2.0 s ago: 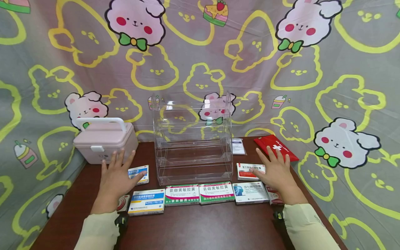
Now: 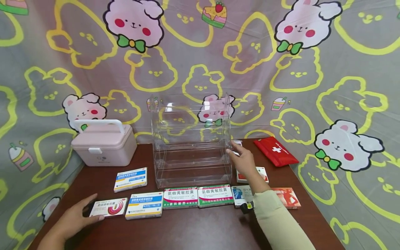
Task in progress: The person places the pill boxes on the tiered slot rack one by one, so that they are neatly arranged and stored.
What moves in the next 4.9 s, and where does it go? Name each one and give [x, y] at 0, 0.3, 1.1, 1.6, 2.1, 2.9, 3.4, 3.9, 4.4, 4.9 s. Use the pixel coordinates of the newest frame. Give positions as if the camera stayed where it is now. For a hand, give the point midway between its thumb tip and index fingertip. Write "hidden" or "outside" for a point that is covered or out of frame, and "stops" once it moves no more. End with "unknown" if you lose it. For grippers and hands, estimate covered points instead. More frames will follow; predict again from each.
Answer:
white pill box with red swirl: [108, 208] [108, 207] [105, 207] [110, 181] [151, 141] [189, 95] [201, 98] [208, 100] stops
left hand: [99, 206] [100, 209] [91, 209] [93, 184] [133, 140] [175, 93] [189, 94] [196, 94] [198, 96] [194, 96]

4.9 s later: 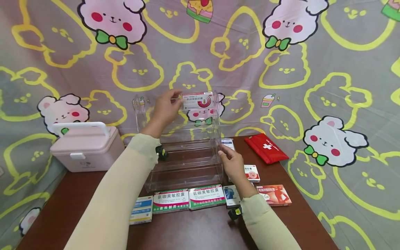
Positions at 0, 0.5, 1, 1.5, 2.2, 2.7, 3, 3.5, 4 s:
blue, white and yellow pill box: [112, 185] [112, 185] [112, 185] [112, 185] [112, 185] [112, 185] [108, 177] [117, 140] [140, 101]
left hand: [181, 95] [133, 128] [111, 176] [109, 182] [106, 184] [100, 181] [97, 175] [103, 141] [125, 106]

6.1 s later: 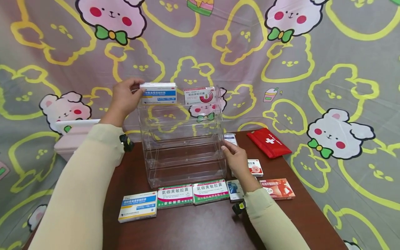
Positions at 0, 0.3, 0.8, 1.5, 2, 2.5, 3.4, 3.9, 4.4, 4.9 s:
blue, white and yellow pill box: [138, 206] [138, 206] [138, 206] [138, 206] [138, 206] [138, 206] [138, 206] [137, 205] [132, 201] [127, 195]
left hand: [144, 85] [143, 87] [143, 87] [138, 81] [131, 120] [125, 190] [127, 206] [125, 208] [118, 199] [110, 189]

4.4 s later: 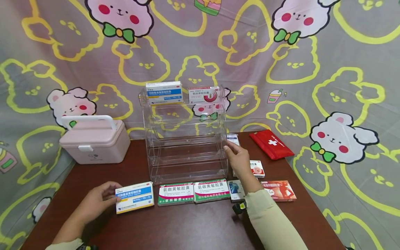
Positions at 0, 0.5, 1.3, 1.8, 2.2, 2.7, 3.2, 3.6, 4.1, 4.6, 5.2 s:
blue, white and yellow pill box: [134, 197] [129, 191] [148, 140] [170, 107] [172, 106] [167, 112] stops
left hand: [121, 194] [113, 185] [128, 139] [150, 104] [156, 100] [151, 105] [152, 107] [152, 106] [139, 125] [148, 147] [148, 149]

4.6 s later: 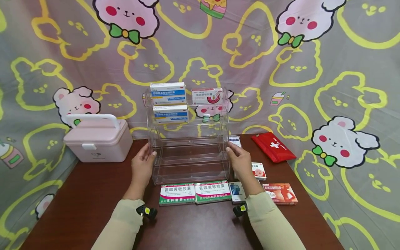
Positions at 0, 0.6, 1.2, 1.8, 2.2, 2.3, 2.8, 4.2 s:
white pill box with red stripe: [258, 171] [258, 171] [258, 171] [249, 170] [249, 169] [249, 169] [252, 166] [248, 116]
right hand: [227, 145] [227, 145] [243, 154] [260, 169] [259, 170] [259, 170] [262, 167] [265, 119]

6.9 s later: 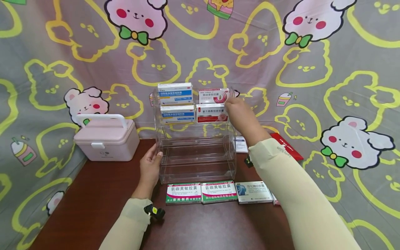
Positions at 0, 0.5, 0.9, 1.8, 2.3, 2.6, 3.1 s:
orange-red pill box: [276, 200] [276, 200] [276, 200] [286, 192] [284, 190] [284, 186] [282, 177]
right hand: [227, 108] [244, 133] [271, 160] [291, 188] [290, 188] [290, 185] [291, 177]

